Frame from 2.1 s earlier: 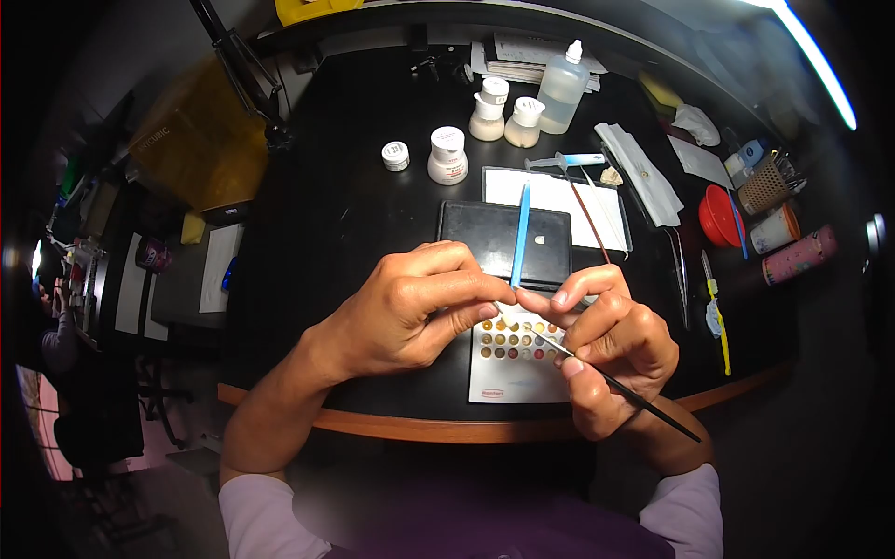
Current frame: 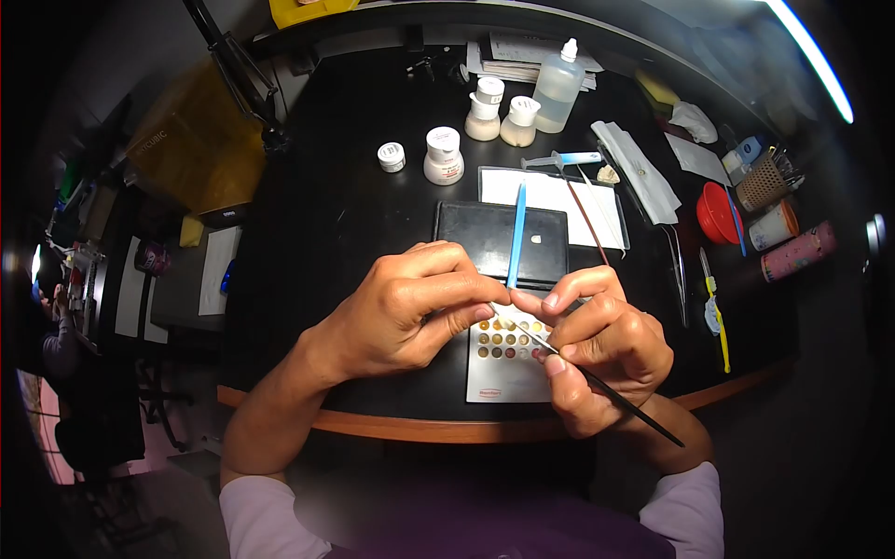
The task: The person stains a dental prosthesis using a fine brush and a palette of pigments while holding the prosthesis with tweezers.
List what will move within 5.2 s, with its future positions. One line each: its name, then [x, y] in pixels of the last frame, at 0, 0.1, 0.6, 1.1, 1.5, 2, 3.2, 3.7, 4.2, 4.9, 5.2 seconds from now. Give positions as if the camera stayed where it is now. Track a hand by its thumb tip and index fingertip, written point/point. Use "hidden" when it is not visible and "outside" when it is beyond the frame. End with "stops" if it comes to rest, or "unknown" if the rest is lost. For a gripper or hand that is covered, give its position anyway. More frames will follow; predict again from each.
fine black-handled brush: [597, 382] [592, 379] [593, 391] [605, 385] [616, 389] [600, 375] [622, 386] [607, 403] [599, 404] [615, 375] [606, 372]
metal tweezers: hidden hidden [490, 311] [491, 315] [492, 315] hidden [445, 285] [445, 289] [442, 288] [435, 315] [434, 313]
small white dental crown: [502, 317] [501, 318] [502, 324] [503, 331] [504, 331] [506, 324] [511, 333] [511, 342] [507, 339] [510, 318] [510, 311]
left hand: [484, 311]/[509, 299] [485, 311]/[509, 298] [481, 315]/[507, 299] [483, 321]/[507, 303] [481, 322]/[507, 304] [479, 322]/[506, 300] [485, 322]/[510, 301] [480, 332]/[514, 311] [481, 334]/[515, 309] [491, 315]/[509, 296] [492, 315]/[512, 289]
right hand: [546, 356]/[567, 357] [544, 354]/[565, 357] [548, 363]/[566, 365] [553, 364]/[576, 364] [558, 366]/[578, 364] [545, 351]/[566, 352] [563, 363]/[584, 365] [558, 369]/[579, 376] [546, 377]/[574, 383] [561, 352]/[582, 354] [556, 343]/[577, 346]

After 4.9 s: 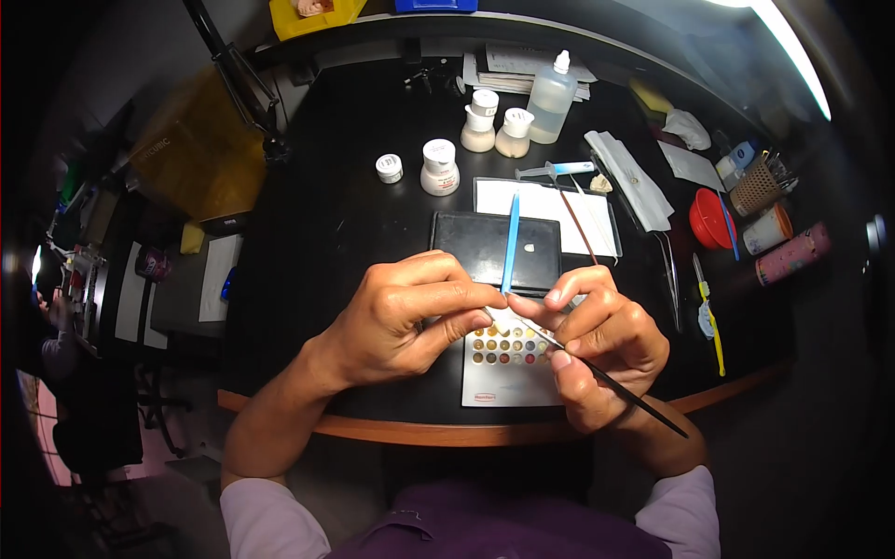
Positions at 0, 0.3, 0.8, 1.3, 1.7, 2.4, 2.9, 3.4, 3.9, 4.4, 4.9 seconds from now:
fine black-handled brush: [604, 376] [594, 373] [592, 369] [567, 351] [557, 351] [564, 350] [562, 352] [567, 357] [591, 349] [583, 346] [578, 347]
metal tweezers: [431, 320] [429, 318] [465, 332] [458, 355] stops
small white dental crown: [502, 323] [502, 317] [491, 264] [500, 271] [499, 269] [502, 270] [501, 270] [501, 271] stops
left hand: [484, 320]/[502, 301] [485, 320]/[504, 295] [481, 287]/[513, 299] [488, 292]/[525, 317] [486, 287]/[522, 314] [488, 289]/[522, 317] [488, 286]/[521, 316] [489, 288]/[522, 316] [496, 293]/[526, 321] stops
right hand: [551, 354]/[571, 356] [546, 346]/[565, 348] [547, 337]/[568, 329] [532, 330]/[547, 321] [522, 326]/[536, 321] [528, 327]/[544, 323] [531, 325]/[544, 323] [542, 323]/[550, 327] [547, 327]/[566, 324] [545, 323]/[562, 321] [545, 322]/[558, 323]

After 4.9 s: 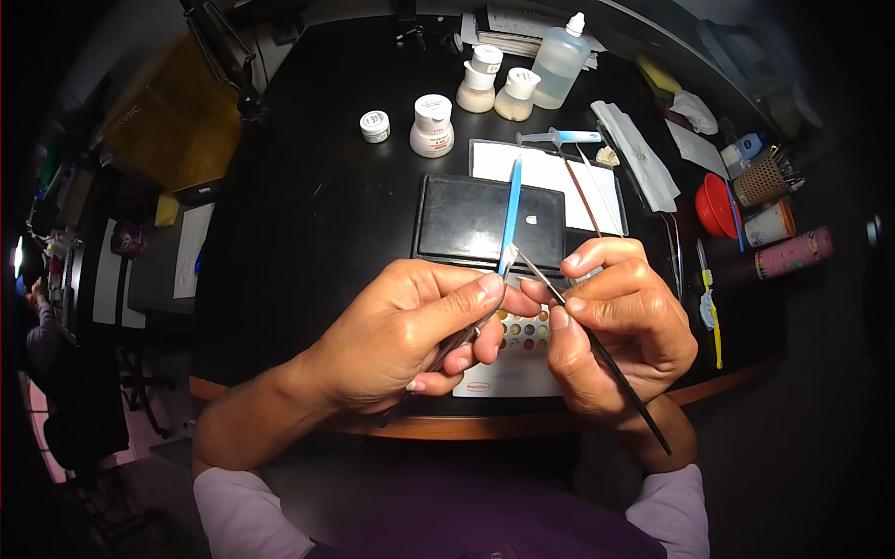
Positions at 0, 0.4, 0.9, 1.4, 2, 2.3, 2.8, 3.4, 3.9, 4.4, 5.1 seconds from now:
fine black-handled brush: [598, 347] [606, 334] [611, 330] [615, 329] [625, 321] [716, 271] [685, 294] [662, 389] [662, 386] [662, 382] hidden
metal tweezers: [456, 341] [450, 346] [450, 347] [450, 345] [452, 348] [454, 340] [458, 328] [485, 317] stops
small white dental crown: [509, 254] [512, 263] [514, 265] [514, 265] [515, 267] [501, 262] [499, 290] [504, 294] stops
left hand: [493, 274]/[530, 309] [495, 277]/[528, 321] [500, 281]/[530, 323] [498, 278]/[532, 324] [502, 284]/[531, 326] [491, 296]/[517, 311] [482, 331]/[493, 304] [480, 322]/[499, 289] [482, 326]/[498, 292] [477, 324]/[502, 286] [480, 325]/[502, 286]
right hand: [559, 313]/[578, 318] [565, 314]/[588, 313] [570, 317]/[591, 312] [571, 316]/[587, 300] [582, 311]/[591, 301] [696, 266]/[707, 253] [642, 287]/[644, 285] [624, 386]/[625, 384] stops

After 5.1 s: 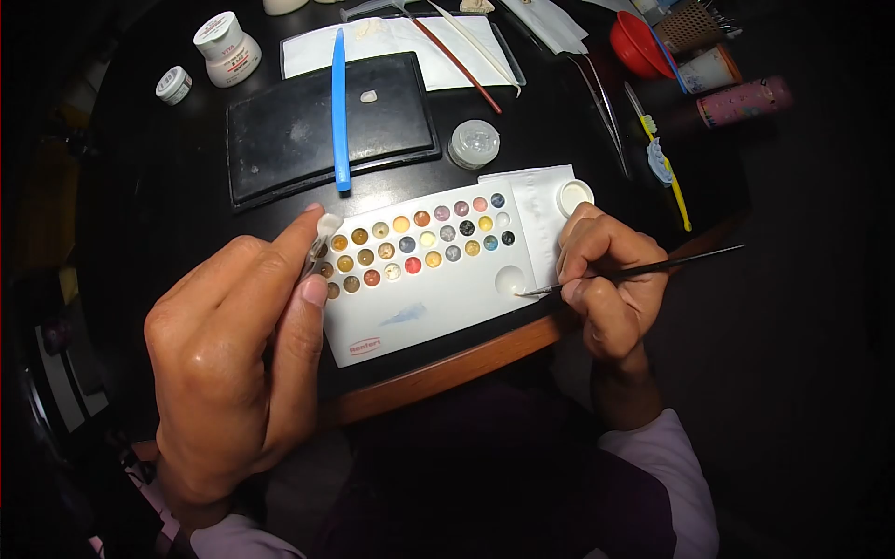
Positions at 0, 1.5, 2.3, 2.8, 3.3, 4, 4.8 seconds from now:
fine black-handled brush: hidden [637, 282] [554, 290] [506, 312] [513, 306] [519, 308] [523, 312]
metal tweezers: [309, 266] [312, 264] [312, 264] [301, 312] [306, 315] stops
small white dental crown: [329, 224] [335, 221] [335, 218] [344, 216] [345, 228] stops
left hand: [300, 278]/[319, 205] [295, 277]/[316, 207] [313, 290]/[317, 244] [328, 310]/[352, 260] [329, 311]/[358, 255] [333, 315]/[356, 265] [335, 315]/[358, 264]

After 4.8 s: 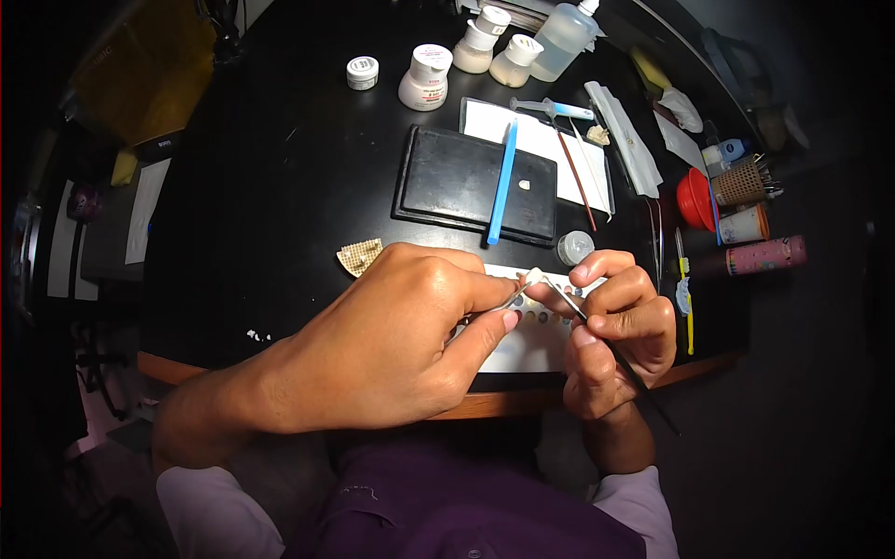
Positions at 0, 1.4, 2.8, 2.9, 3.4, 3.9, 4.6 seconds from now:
fine black-handled brush: [614, 351] [600, 352] [595, 355] [592, 355] [593, 360] [585, 353] [587, 363]
small white dental crown: [534, 275] [531, 266] [527, 262] [527, 263] [526, 262] stops
left hand: [504, 322]/[521, 298] [500, 318]/[518, 295] [499, 309]/[516, 278] [497, 310]/[516, 277] [500, 312]/[514, 280] [502, 306]/[512, 291] [495, 302]/[511, 277]
right hand: [582, 330]/[595, 323] [558, 321]/[583, 319] [550, 318]/[573, 318] [548, 316]/[568, 318] [549, 322]/[567, 324] [539, 315]/[560, 317] [543, 327]/[563, 326]

